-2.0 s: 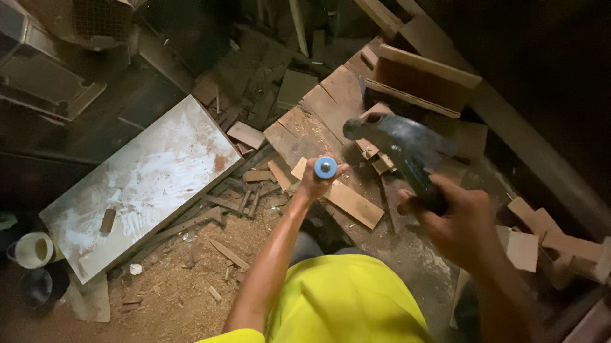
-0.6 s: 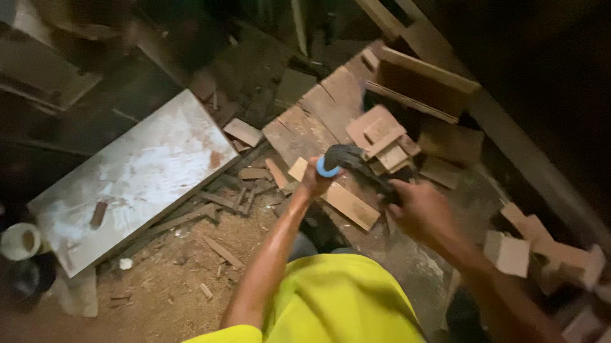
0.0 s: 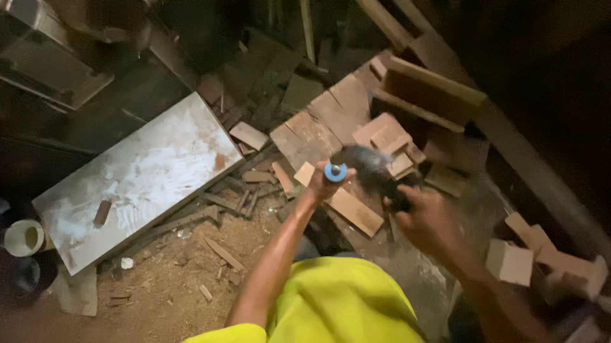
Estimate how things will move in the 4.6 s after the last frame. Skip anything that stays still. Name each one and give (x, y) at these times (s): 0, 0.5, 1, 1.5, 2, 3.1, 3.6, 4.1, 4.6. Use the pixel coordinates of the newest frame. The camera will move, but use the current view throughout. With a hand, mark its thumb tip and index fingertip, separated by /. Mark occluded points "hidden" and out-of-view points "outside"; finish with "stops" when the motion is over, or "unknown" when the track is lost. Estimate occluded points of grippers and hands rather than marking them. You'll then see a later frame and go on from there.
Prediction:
black claw hammer: (387, 186) (383, 182) (384, 189) (386, 191) (380, 199) (390, 190) (392, 193) (392, 191) (378, 219)
chisel with blue-capped handle: (335, 173) (335, 176) (333, 179) (331, 177) (332, 173) (331, 179) (332, 175) (332, 178) (311, 177)
left hand: (350, 178)/(339, 179) (352, 177)/(343, 178) (350, 178)/(342, 179) (349, 181)/(348, 175) (348, 180)/(345, 177) (348, 180)/(342, 180) (344, 182)/(340, 177) (349, 182)/(341, 180) (334, 175)/(326, 183)
right hand: (392, 214)/(391, 196) (396, 210)/(391, 202) (395, 210)/(393, 199) (401, 219)/(399, 206) (397, 215)/(388, 198) (402, 201)/(401, 191) (400, 200)/(399, 191) (410, 205)/(408, 196) (372, 231)/(383, 243)

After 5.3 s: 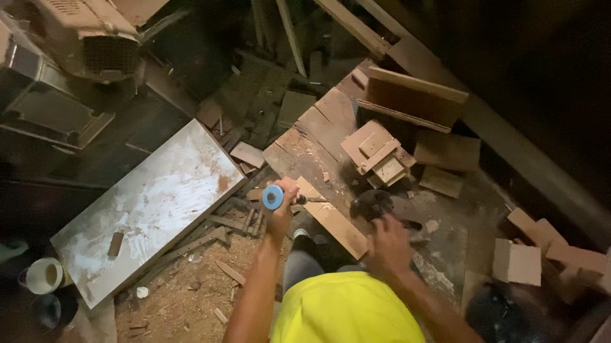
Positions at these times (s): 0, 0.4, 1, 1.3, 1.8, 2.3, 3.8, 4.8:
chisel with blue-capped handle: (289, 198) (276, 203) (286, 189) (282, 190) (286, 193) (283, 201) (249, 196) (313, 172)
light plywood plank: (330, 217) (316, 213) (314, 125) hidden (304, 122) (339, 160) (322, 176) (332, 213)
left hand: (297, 187)/(294, 196) (278, 190)/(281, 199) (256, 171)/(263, 182) (255, 174)/(263, 186) (259, 176)/(268, 187) (254, 184)/(265, 195) (256, 186)/(256, 191) (331, 166)/(323, 168)
right hand: (367, 239)/(376, 222) (342, 243)/(352, 219) (347, 219)/(373, 175) (352, 232)/(379, 184) (351, 238)/(377, 184) (427, 235)/(347, 214) (336, 221)/(349, 195) (345, 246)/(354, 216)

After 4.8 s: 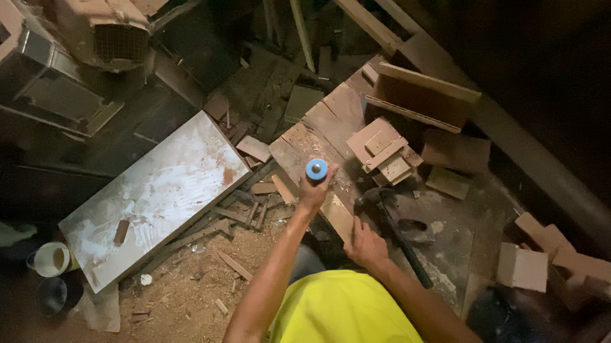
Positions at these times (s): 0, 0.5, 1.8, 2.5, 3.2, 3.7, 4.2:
black claw hammer: (393, 229) (393, 229) (393, 229) (385, 208) (399, 175) (368, 186) (366, 185)
chisel with blue-capped handle: (317, 171) (315, 165) (329, 178) stops
left hand: (336, 166)/(327, 168) (333, 163)/(328, 164) (351, 180)/(340, 184) (350, 174)/(338, 183) (349, 170)/(339, 180) (349, 170)/(341, 177) (351, 173)/(348, 176)
right hand: (346, 246)/(357, 216) (346, 247)/(358, 218) (346, 247)/(357, 218) (373, 229)/(382, 214) (400, 194)/(409, 177) (374, 199)/(373, 181) (370, 197)/(374, 191)

